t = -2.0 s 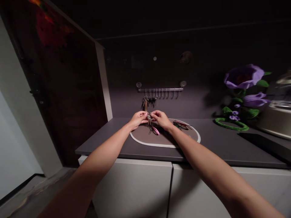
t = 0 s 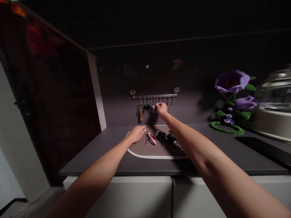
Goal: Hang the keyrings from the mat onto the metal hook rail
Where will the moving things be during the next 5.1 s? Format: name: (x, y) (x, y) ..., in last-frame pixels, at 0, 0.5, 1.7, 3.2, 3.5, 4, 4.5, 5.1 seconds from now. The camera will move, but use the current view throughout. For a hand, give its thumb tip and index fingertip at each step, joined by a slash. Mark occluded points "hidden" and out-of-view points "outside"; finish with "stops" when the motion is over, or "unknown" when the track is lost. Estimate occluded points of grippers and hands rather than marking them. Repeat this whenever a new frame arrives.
keyring with pink loop strap: (151, 139) (151, 139) (150, 138) (145, 137) (147, 137) (153, 127) (157, 113) (155, 110)
left hand: (145, 130)/(145, 134) (143, 130)/(144, 134) (148, 132)/(149, 134) (148, 123)/(146, 125) (149, 123)/(148, 125) (155, 116)/(154, 117) (153, 121)/(153, 124) (153, 123)/(153, 127)
right hand: (156, 104)/(154, 105) (154, 108)/(154, 110) (153, 131)/(152, 132) (151, 127)/(151, 128) (152, 127)/(152, 128) (158, 117)/(158, 119) (162, 106)/(162, 107) (160, 102)/(159, 102)

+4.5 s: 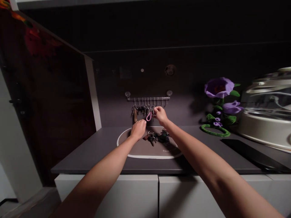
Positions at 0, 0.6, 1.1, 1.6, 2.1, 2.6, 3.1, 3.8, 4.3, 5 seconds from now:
black keys with brown strap: (151, 137) (151, 137) (151, 137) (151, 137) (151, 137) (151, 139) (150, 136) (146, 132) (146, 131) (150, 132)
left hand: (145, 122)/(146, 125) (145, 124)/(146, 128) (145, 124)/(145, 127) (145, 124)/(145, 127) (149, 128)/(150, 129) (150, 134)/(150, 135) (149, 130)/(149, 132) (145, 123)/(144, 124) (145, 121)/(144, 123) (150, 124)/(148, 125)
right hand: (154, 108)/(155, 109) (153, 104)/(152, 104) (153, 106)/(152, 107) (154, 109)/(152, 108) (155, 112)/(153, 110) (154, 127)/(152, 126) (152, 130)/(150, 130) (149, 128)/(149, 127) (150, 125)/(150, 125) (152, 123)/(152, 123)

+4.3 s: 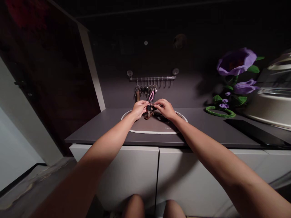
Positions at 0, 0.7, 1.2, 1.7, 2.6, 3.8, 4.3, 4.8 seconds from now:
black keys with brown strap: (150, 110) (153, 111) (154, 109) (159, 98) (157, 93) stops
left hand: (149, 101)/(148, 103) (153, 103)/(152, 105) (155, 104)/(154, 104) (150, 104)/(150, 105) (151, 106)/(150, 108) (150, 107)/(150, 108) (153, 111)/(153, 112) (152, 113)/(152, 114)
right hand: (154, 105)/(153, 105) (156, 103)/(156, 103) (157, 100)/(157, 101) (159, 86)/(159, 89) (160, 82)/(160, 85) (162, 90)/(165, 88) (157, 103)/(157, 102) (157, 112)/(155, 112)

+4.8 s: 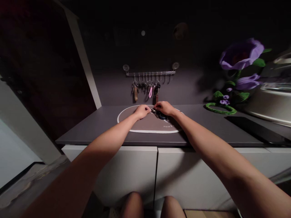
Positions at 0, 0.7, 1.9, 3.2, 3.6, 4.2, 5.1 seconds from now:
metal keyring with dark keys: (154, 112) (152, 110) (152, 106) (163, 87) (163, 88) (161, 89) (161, 91)
left hand: (151, 110)/(151, 112) (148, 104)/(147, 105) (151, 102)/(150, 103) (152, 106)/(152, 109) stops
right hand: (156, 109)/(154, 109) (155, 107)/(153, 107) (154, 100)/(155, 101) (165, 79)/(165, 82) unknown

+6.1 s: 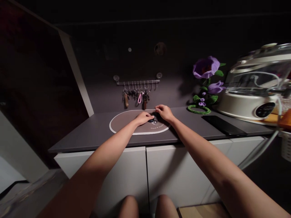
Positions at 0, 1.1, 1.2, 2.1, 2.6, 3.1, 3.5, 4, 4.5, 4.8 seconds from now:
bulky green and red keyring: (154, 119) (147, 112) (147, 111) (147, 109) (152, 110) (153, 111) (152, 102) (154, 94) (153, 96) (153, 96)
left hand: (154, 117)/(151, 119) (144, 109)/(143, 105) (144, 108)/(143, 104) (141, 105)/(139, 101) (147, 110)/(146, 105) (147, 107)/(148, 109) (144, 108)/(145, 111) stops
right hand: (156, 109)/(155, 109) (154, 109)/(152, 109) (153, 110)/(151, 109) (152, 107)/(152, 108) (156, 103)/(156, 105) (156, 101)/(156, 104) (155, 92)/(155, 95) (155, 84)/(155, 87) (155, 86)/(154, 89) (155, 88)/(154, 90)

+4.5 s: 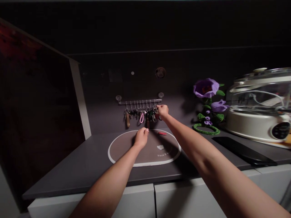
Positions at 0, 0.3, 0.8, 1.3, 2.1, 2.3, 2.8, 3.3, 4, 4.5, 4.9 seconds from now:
slim red keychain: (162, 133) (162, 133) (162, 133) (161, 133) (158, 133) (157, 133) (156, 132) (159, 125) (162, 110) (161, 112) (160, 114)
left hand: (147, 129)/(149, 133) (147, 130)/(148, 133) (147, 131)/(149, 133) (150, 133)/(150, 134) (150, 135)/(151, 134) (149, 135)/(150, 133) (148, 133)/(150, 132) stops
right hand: (157, 105)/(156, 109) (157, 107)/(156, 109) (159, 111)/(157, 110) (161, 123)/(161, 121) (158, 133)/(157, 133) (156, 133)/(156, 134) (154, 128)/(155, 129) (159, 119)/(160, 121) (161, 103)/(161, 106) (161, 105)/(160, 107) (162, 109)/(161, 109)

